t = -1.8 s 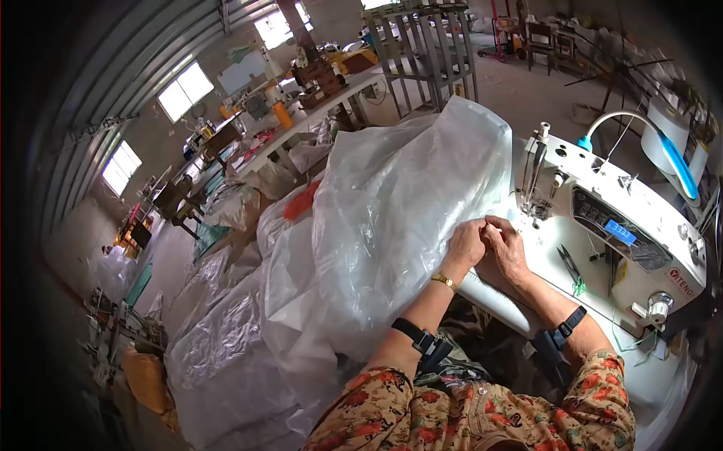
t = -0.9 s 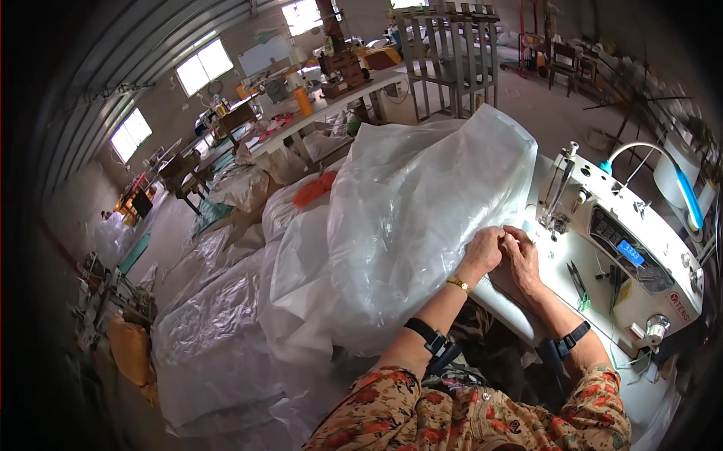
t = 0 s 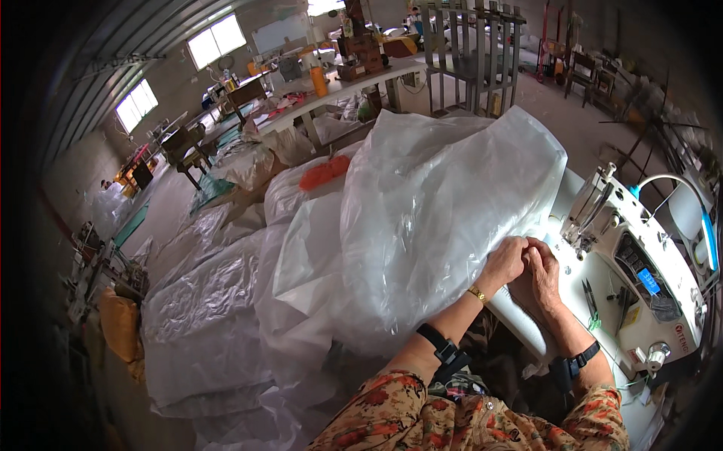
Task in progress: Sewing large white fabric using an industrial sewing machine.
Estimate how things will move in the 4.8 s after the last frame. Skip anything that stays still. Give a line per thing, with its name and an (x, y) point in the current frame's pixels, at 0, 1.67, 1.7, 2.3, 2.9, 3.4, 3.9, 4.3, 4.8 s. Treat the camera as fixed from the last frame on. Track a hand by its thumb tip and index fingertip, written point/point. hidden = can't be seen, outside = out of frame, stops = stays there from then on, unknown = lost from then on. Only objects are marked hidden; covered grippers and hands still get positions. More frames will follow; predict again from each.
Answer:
left hand: (523, 251)/(522, 249) (520, 247)/(518, 246) (520, 246)/(519, 244) (519, 246)/(520, 240) (456, 414)/(467, 409) (451, 423)/(470, 409) (454, 422)/(471, 411) (456, 420)/(472, 408) (465, 428)/(482, 417)

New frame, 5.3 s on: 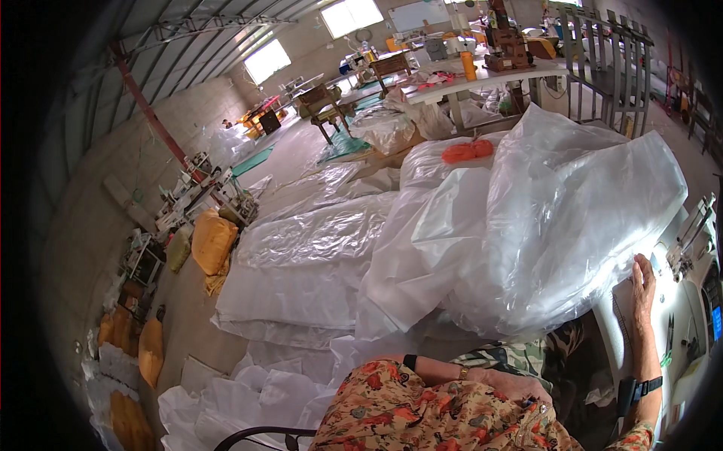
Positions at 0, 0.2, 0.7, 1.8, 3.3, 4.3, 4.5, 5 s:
large white woven sack with plastic lining: (537, 228) (537, 228) (537, 228) (537, 228) (537, 228) (537, 228) (537, 228) (503, 269)
left hand: (527, 423)/(539, 415) (522, 423)/(535, 416) (525, 423)/(538, 416) (520, 412)/(536, 410) (521, 418)/(539, 415) (441, 313)/(406, 317) (437, 313)/(406, 318) (400, 305)/(400, 304)
right hand: (637, 264)/(638, 256) (636, 265)/(638, 257) (634, 266)/(637, 256) (634, 267)/(637, 258) (632, 266)/(634, 257) (639, 267)/(645, 259) (644, 268)/(649, 259) (646, 267)/(653, 261)

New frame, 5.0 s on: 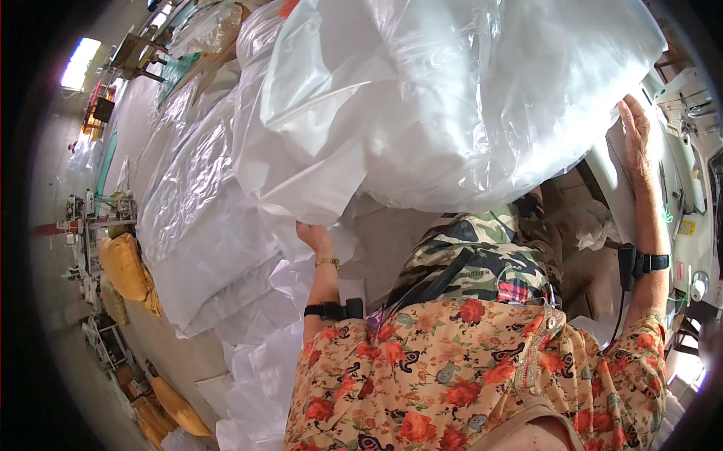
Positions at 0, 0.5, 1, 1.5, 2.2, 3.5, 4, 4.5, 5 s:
large white woven sack with plastic lining: (412, 113) (396, 113) (426, 113) (419, 104) (283, 137) (330, 121) (322, 125) (315, 114) (294, 100)
left hand: (307, 211)/(306, 208) (315, 211)/(322, 207) (389, 248)/(398, 229) (452, 302)/(476, 276) (318, 62)/(297, 7) outside outside outside unknown
right hand: (620, 101)/(620, 93) (619, 97)/(620, 88) (615, 103)/(620, 99) (574, 71)/(589, 63) outside/(353, 2) outside (414, 38)/(445, 10) (402, 158)/(411, 148) (452, 105)/(456, 110)

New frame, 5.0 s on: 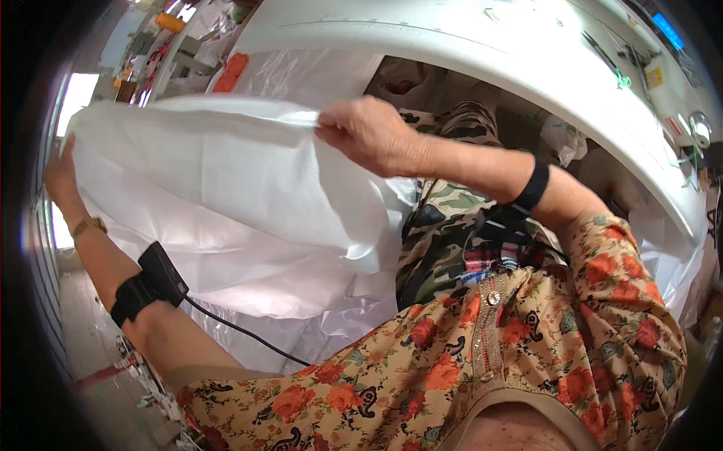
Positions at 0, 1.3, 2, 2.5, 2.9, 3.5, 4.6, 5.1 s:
large white woven sack with plastic lining: (237, 192) (331, 158) (372, 147) (421, 161) (421, 159) (431, 166) (395, 113) (338, 125)
glossy white fabric sheet: hidden hidden (672, 265) (672, 265) (672, 265) (652, 270) (704, 261) (625, 185)
left hand: (71, 136)/(57, 142) (187, 46)/(168, 80) (256, 29)/(247, 31) (537, 119)/(535, 111) (525, 127)/(517, 119) (526, 144)/(520, 138) (541, 191)/(573, 133) (530, 160)/(524, 136)
right hand: (322, 135)/(332, 134) (489, 81)/(487, 91) (550, 126)/(550, 127) (549, 148)/(556, 155) (646, 222)/(665, 221) (674, 321)/(674, 313) (666, 202)/(669, 193) (528, 130)/(524, 124)

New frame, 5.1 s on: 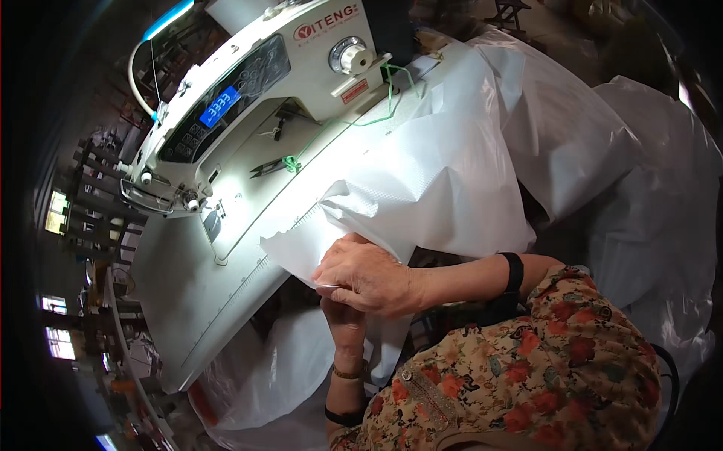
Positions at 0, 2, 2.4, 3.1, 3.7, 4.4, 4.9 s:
large white woven sack with plastic lining: (282, 378) (298, 372) (296, 386) (287, 409) (345, 402) outside outside
glossy white fabric sheet: (424, 186) (598, 146) (492, 139) (470, 206) (155, 349) (284, 341) (310, 352)
left hand: (360, 290)/(345, 273) (412, 294)/(397, 256) (410, 290)/(382, 250) (331, 281)/(341, 286) outside outside unknown

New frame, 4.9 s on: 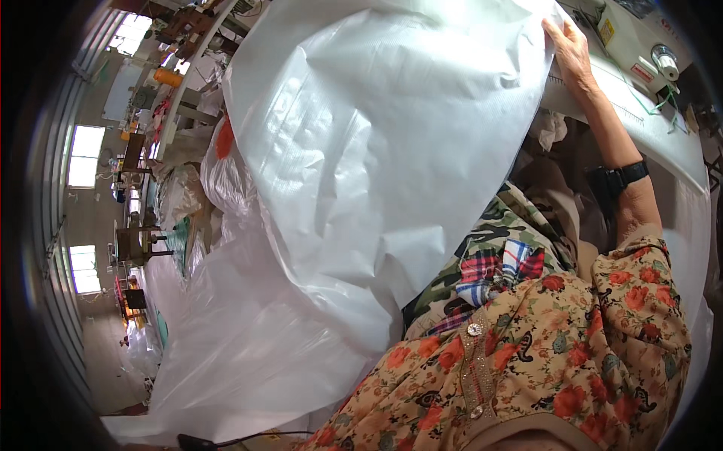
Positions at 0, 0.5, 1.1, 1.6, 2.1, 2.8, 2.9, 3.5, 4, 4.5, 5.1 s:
large white woven sack with plastic lining: (254, 355) (146, 197) (429, 188) (460, 191) (462, 178) (453, 188) (454, 189) (422, 176) (416, 174) (403, 186) (366, 133)
glossy white fabric sheet: (378, 152) (364, 115) (330, 30) (372, 32) (359, 28) (362, 30) (368, 28) outside outside outside (462, 72)
right hand: (539, 29)/(535, 24) (496, 44)/(494, 53) (516, 132)/(500, 120) (548, 83)/(535, 66) (529, 110)/(514, 106) (545, 111)/(534, 122) (543, 108)/(533, 121) (568, 110)/(561, 112) (577, 103)/(568, 113) (531, 97)/(533, 89) (460, 159)/(461, 126)

